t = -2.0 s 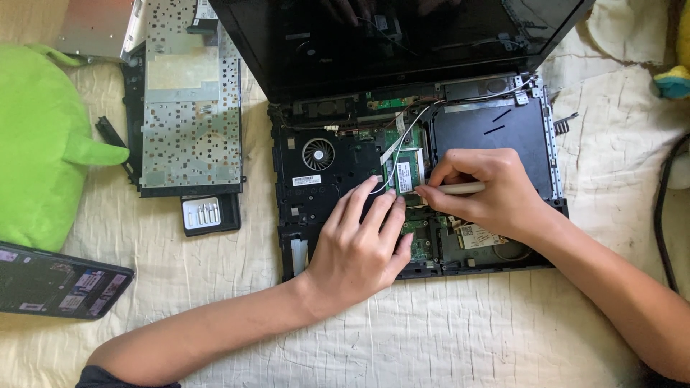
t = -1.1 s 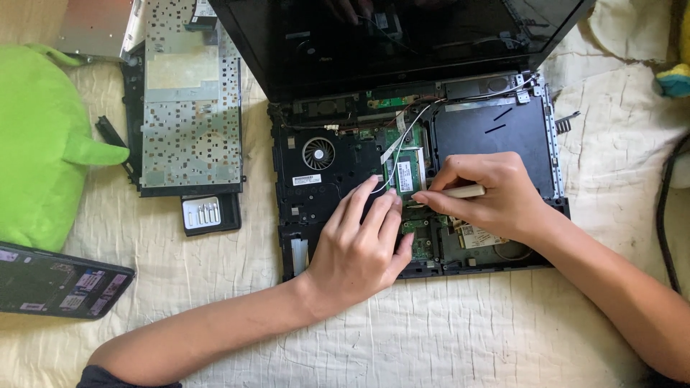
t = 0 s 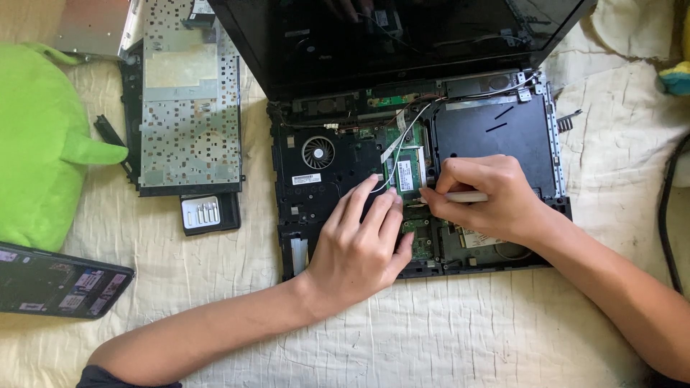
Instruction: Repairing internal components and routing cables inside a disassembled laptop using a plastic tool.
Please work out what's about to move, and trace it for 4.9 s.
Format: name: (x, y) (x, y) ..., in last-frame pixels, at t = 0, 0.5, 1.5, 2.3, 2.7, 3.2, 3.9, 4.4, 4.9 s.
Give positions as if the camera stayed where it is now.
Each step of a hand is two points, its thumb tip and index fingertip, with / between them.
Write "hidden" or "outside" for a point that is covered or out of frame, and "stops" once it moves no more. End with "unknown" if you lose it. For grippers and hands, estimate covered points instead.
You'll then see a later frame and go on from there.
white plastic pry tool: (453, 197) (450, 197) (449, 195) (459, 188) stops
right hand: (422, 190)/(443, 200) (422, 191)/(443, 198) (421, 191)/(442, 198) (429, 173)/(456, 191) (430, 170)/(460, 189) (431, 173)/(460, 190) (430, 167)/(459, 188) stops

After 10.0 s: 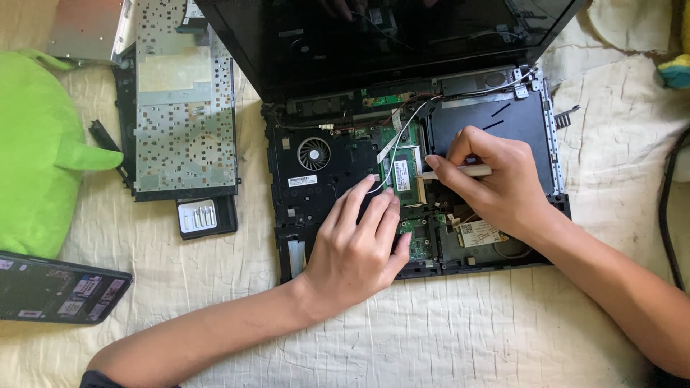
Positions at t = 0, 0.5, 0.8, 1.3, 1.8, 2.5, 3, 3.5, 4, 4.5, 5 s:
right hand: (435, 155)/(458, 176) (434, 155)/(458, 174) (434, 155)/(457, 174) (434, 154)/(457, 172) (434, 153)/(456, 171) (433, 153)/(456, 171) (434, 154)/(457, 170) (434, 152)/(457, 169) (435, 151)/(457, 168) (434, 151)/(456, 166) (434, 150)/(453, 163)

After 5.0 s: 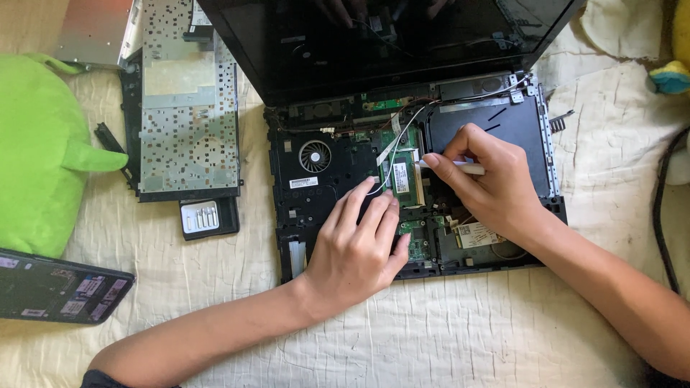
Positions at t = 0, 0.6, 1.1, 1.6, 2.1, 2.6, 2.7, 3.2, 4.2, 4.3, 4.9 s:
left hand: (405, 234)/(394, 205) (406, 233)/(394, 204) (406, 234)/(394, 204) (405, 234)/(394, 205) (404, 234)/(393, 205) (405, 234)/(393, 205) (404, 234)/(393, 205) (406, 234)/(394, 204) (405, 234)/(393, 204) (404, 234)/(396, 202) (407, 236)/(401, 183)

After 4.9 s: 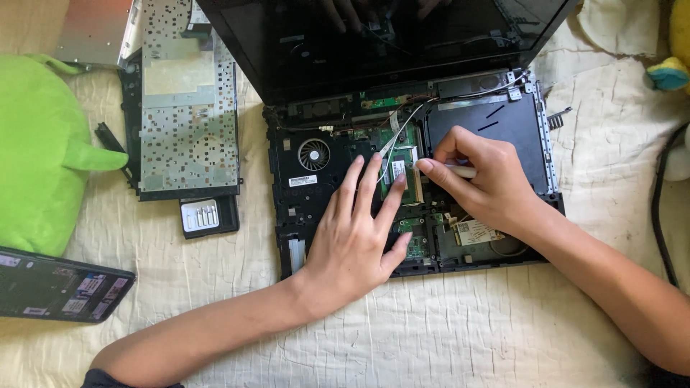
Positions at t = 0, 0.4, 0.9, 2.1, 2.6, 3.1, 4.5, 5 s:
white plastic pry tool: (446, 169) (446, 173) (451, 173) (450, 172) (451, 175) (450, 185) stops
right hand: (424, 161)/(439, 169) (422, 167)/(445, 174) (426, 163)/(451, 174) (426, 163)/(453, 174) (425, 165)/(453, 176) (422, 179)/(451, 187) (421, 180)/(453, 189) (420, 185)/(448, 191)

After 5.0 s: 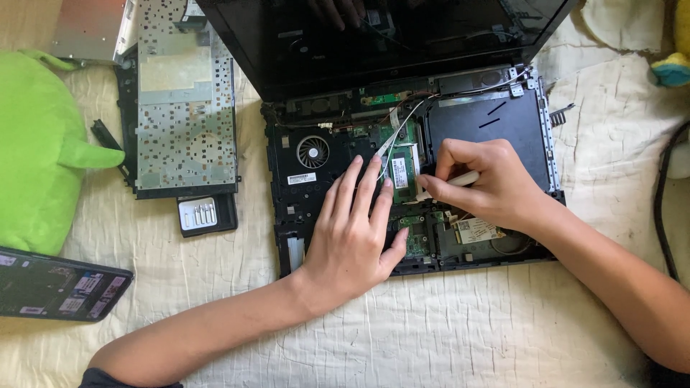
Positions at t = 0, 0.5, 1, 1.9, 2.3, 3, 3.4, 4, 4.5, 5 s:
white plastic pry tool: (447, 185) (448, 185) (448, 184) (442, 187) (443, 186) (443, 188) (443, 187) (459, 166) (452, 169) (451, 167)
left hand: (406, 229)/(390, 182) (406, 229)/(389, 182) (407, 229)/(390, 181) (407, 229)/(391, 181) (407, 228)/(390, 181) (407, 229)/(391, 181) (407, 229)/(390, 181) (406, 228)/(406, 176) (406, 228)/(395, 174) (406, 228)/(394, 175)
right hand: (419, 182)/(448, 189) (419, 181)/(450, 188) (418, 182)/(449, 187) (417, 187)/(443, 189) (416, 186)/(444, 189) (415, 189)/(444, 190) (417, 188)/(445, 189) (429, 158)/(457, 167) (432, 154)/(455, 167) (429, 155)/(450, 169)

